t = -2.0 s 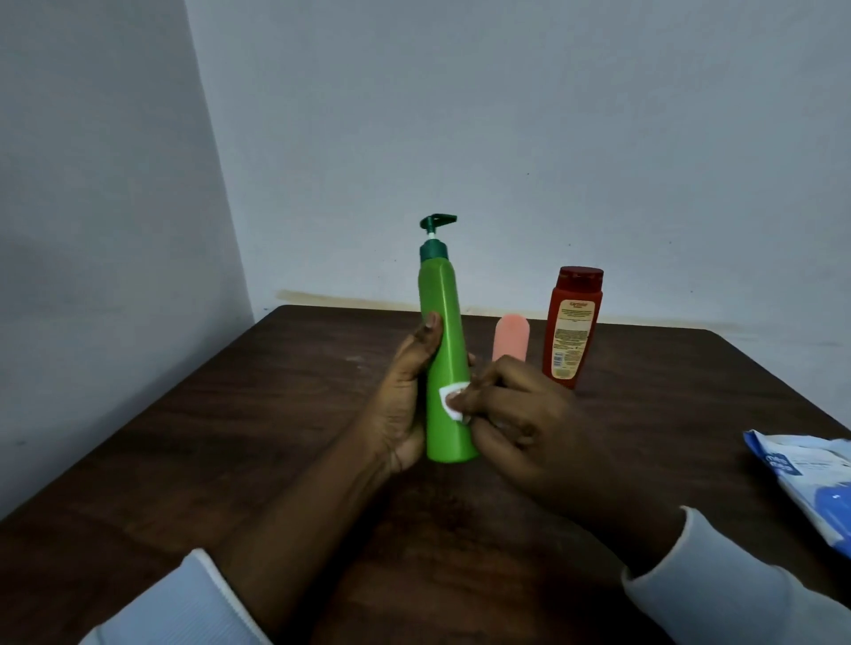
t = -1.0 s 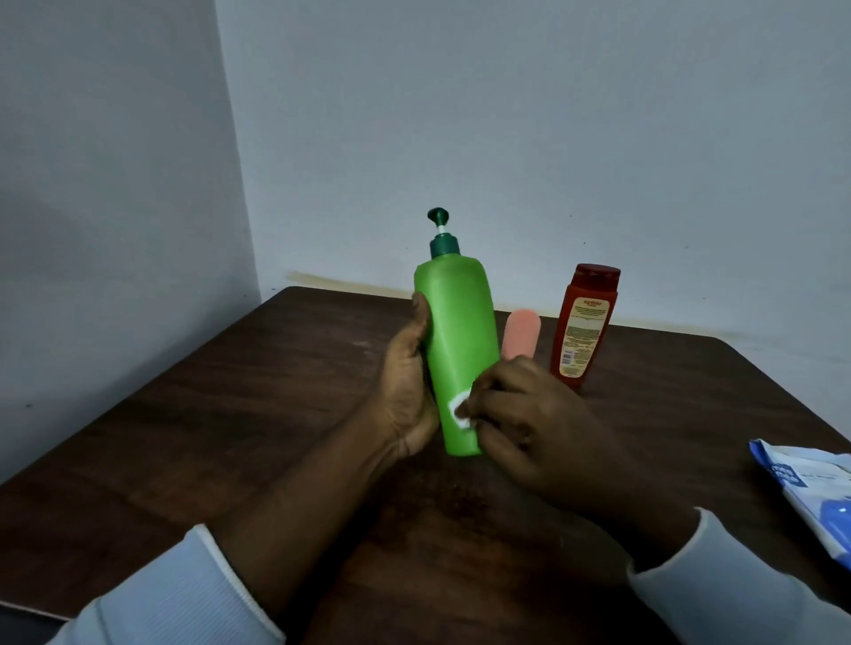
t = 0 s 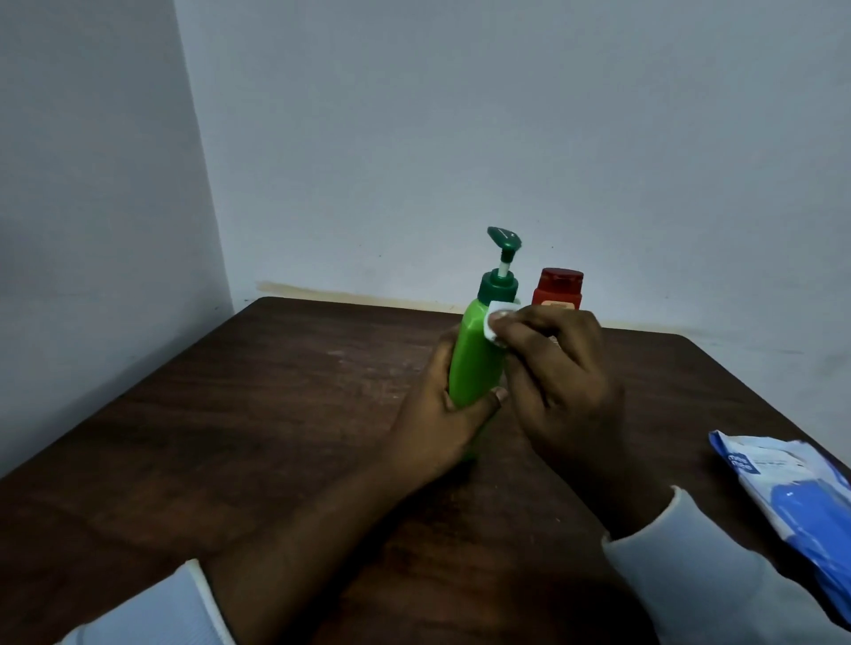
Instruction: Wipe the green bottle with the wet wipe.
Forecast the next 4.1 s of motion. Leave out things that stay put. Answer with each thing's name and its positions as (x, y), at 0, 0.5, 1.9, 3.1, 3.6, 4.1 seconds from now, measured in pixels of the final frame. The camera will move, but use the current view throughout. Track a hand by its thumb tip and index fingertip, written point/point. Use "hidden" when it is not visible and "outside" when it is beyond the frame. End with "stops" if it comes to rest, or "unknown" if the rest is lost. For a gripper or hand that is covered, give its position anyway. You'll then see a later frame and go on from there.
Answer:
green pump bottle: (476, 366) (461, 343) (467, 379) (473, 376) (479, 377) (495, 380)
white wet wipe: (497, 321) (489, 332) (501, 316) (490, 321) (503, 291) (523, 301)
left hand: (507, 386)/(490, 324) (453, 376)/(456, 312) (485, 428)/(503, 390) (503, 384)/(486, 333) (508, 390)/(488, 346) (513, 380)/(480, 306)
right hand: (518, 344)/(508, 316) (506, 346)/(497, 319) (513, 330)/(501, 315) (506, 343)/(496, 322) (527, 311)/(516, 283) (545, 321)/(534, 296)

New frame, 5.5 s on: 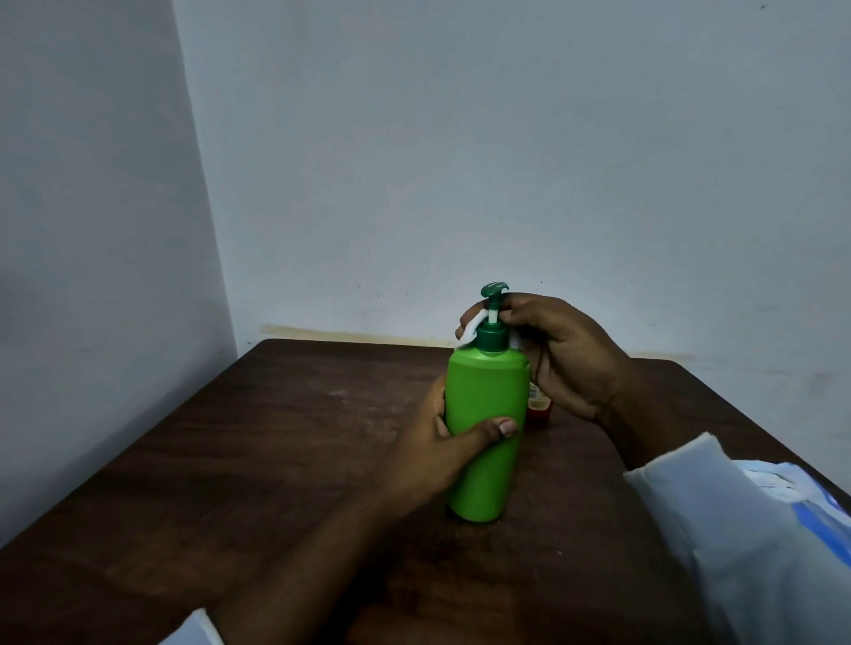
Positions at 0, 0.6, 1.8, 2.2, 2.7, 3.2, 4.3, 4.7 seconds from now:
green pump bottle: (485, 416) (484, 418) (443, 416) (447, 422) (447, 421) (459, 434) (459, 433) (450, 416)
white wet wipe: (472, 328) (512, 339) (497, 380) (502, 368) (485, 381) (538, 382) (511, 434) (501, 391)
left hand: (509, 425)/(484, 378) (517, 421)/(491, 375) (463, 441)/(470, 416) (465, 445)/(477, 417) (466, 445)/(477, 418) (465, 453)/(488, 418) (465, 450)/(495, 417) (468, 446)/(476, 416)
right hand: (500, 318)/(465, 322) (514, 345)/(511, 326) (501, 431)/(494, 399) (526, 417)/(514, 384) (512, 429)/(497, 402) (570, 367)/(539, 356) (511, 428)/(500, 414) (519, 387)/(507, 371)

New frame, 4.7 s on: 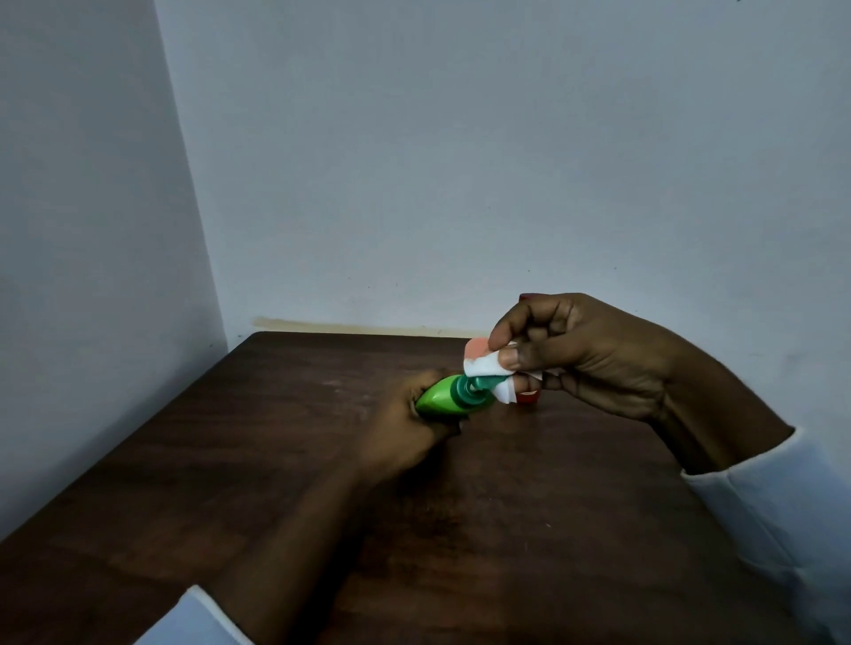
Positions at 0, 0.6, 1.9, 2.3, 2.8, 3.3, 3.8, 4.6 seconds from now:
green pump bottle: (443, 398) (451, 394) (466, 397) stops
white wet wipe: (492, 370) (515, 297) (468, 314) (469, 322) (470, 325) (499, 327) (474, 351) (471, 350)
left hand: (460, 426)/(468, 398) (474, 407)/(449, 350) (485, 408)/(467, 357) (484, 409)/(469, 356) (485, 410)/(470, 356) (487, 413)/(473, 365) (481, 413)/(477, 362) (486, 405)/(477, 350)
right hand: (508, 366)/(497, 351) (528, 288)/(534, 280) (474, 302)/(453, 299) (473, 296)/(466, 313) (480, 299)/(471, 302) (496, 310)/(469, 312) (486, 342)/(479, 338) (479, 333)/(493, 344)

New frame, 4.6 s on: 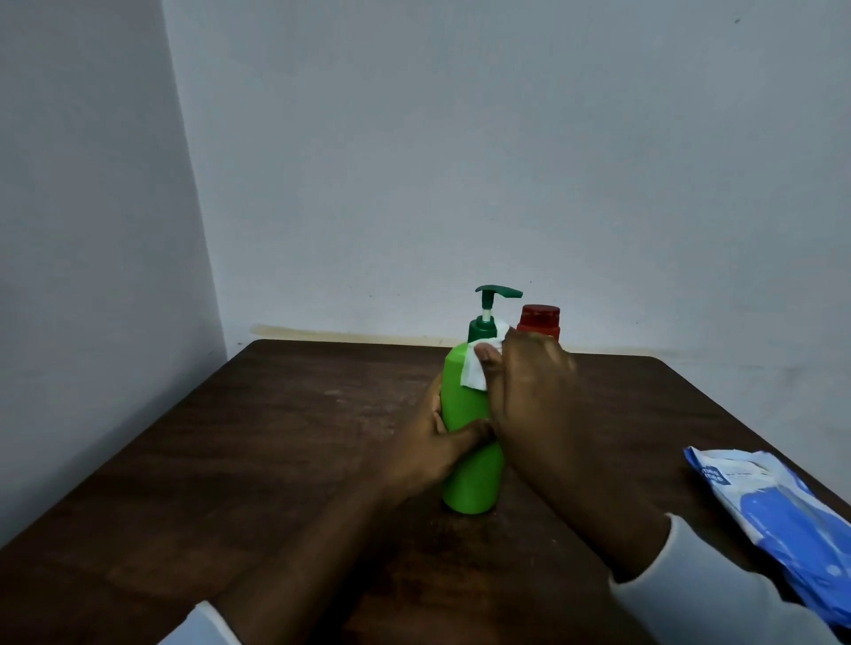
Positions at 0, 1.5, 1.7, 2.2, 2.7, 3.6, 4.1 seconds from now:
green pump bottle: (471, 412) (486, 409) (485, 412) (486, 412) (488, 414) (487, 414) (491, 422)
white wet wipe: (477, 364) (512, 344) (498, 346) (494, 355) (497, 358) (499, 355) (506, 356)
left hand: (492, 420)/(482, 363) (515, 419)/(482, 361) (514, 421)/(488, 367) (520, 421)/(487, 365) (515, 423)/(487, 366) (514, 425)/(488, 369) (521, 443)/(498, 392)
right hand: (486, 348)/(499, 358) (499, 320)/(539, 369) (470, 328)/(494, 352) (505, 337)/(497, 361) (497, 343)/(491, 354) (494, 340)/(485, 337) (515, 335)/(505, 361)

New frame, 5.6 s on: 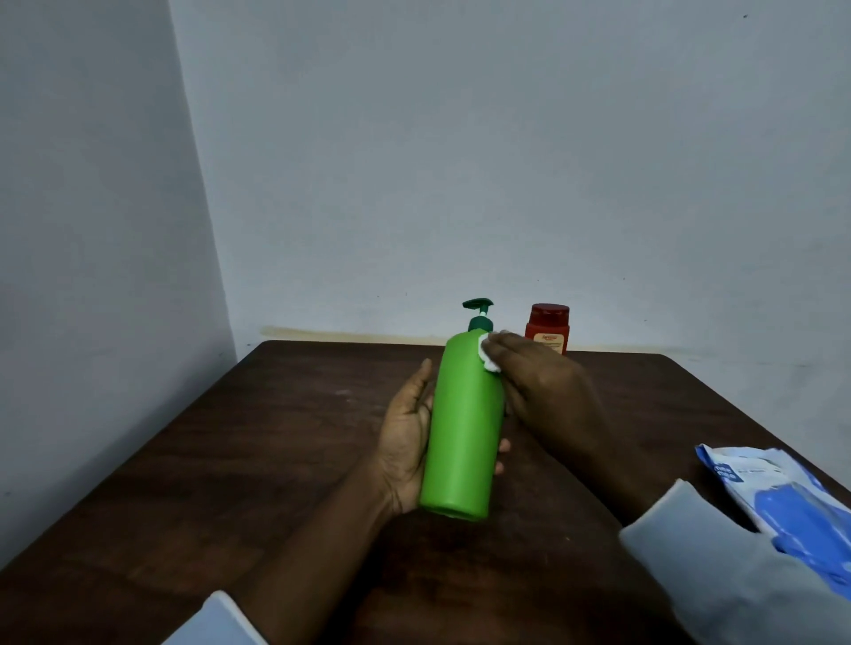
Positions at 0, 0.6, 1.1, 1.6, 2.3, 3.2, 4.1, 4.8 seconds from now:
green pump bottle: (465, 416) (462, 417) (453, 406) (428, 379) (466, 392) (466, 397) (430, 380) (403, 346)
white wet wipe: (488, 352) (500, 356) (450, 504) (520, 456) (545, 391) (523, 329) (438, 403) (529, 470)
left hand: (434, 362)/(499, 391) (421, 360)/(493, 394) (430, 357)/(492, 401) (464, 378)/(395, 327) (456, 365)/(497, 391) (406, 355)/(488, 378) (411, 358)/(466, 400) (427, 372)/(404, 350)
right hand: (507, 373)/(489, 342) (515, 356)/(488, 347) (471, 497)/(445, 508) (529, 436)/(505, 430) (565, 385)/(553, 367) (538, 325)/(516, 311) (435, 464)/(413, 443) (529, 450)/(515, 449)

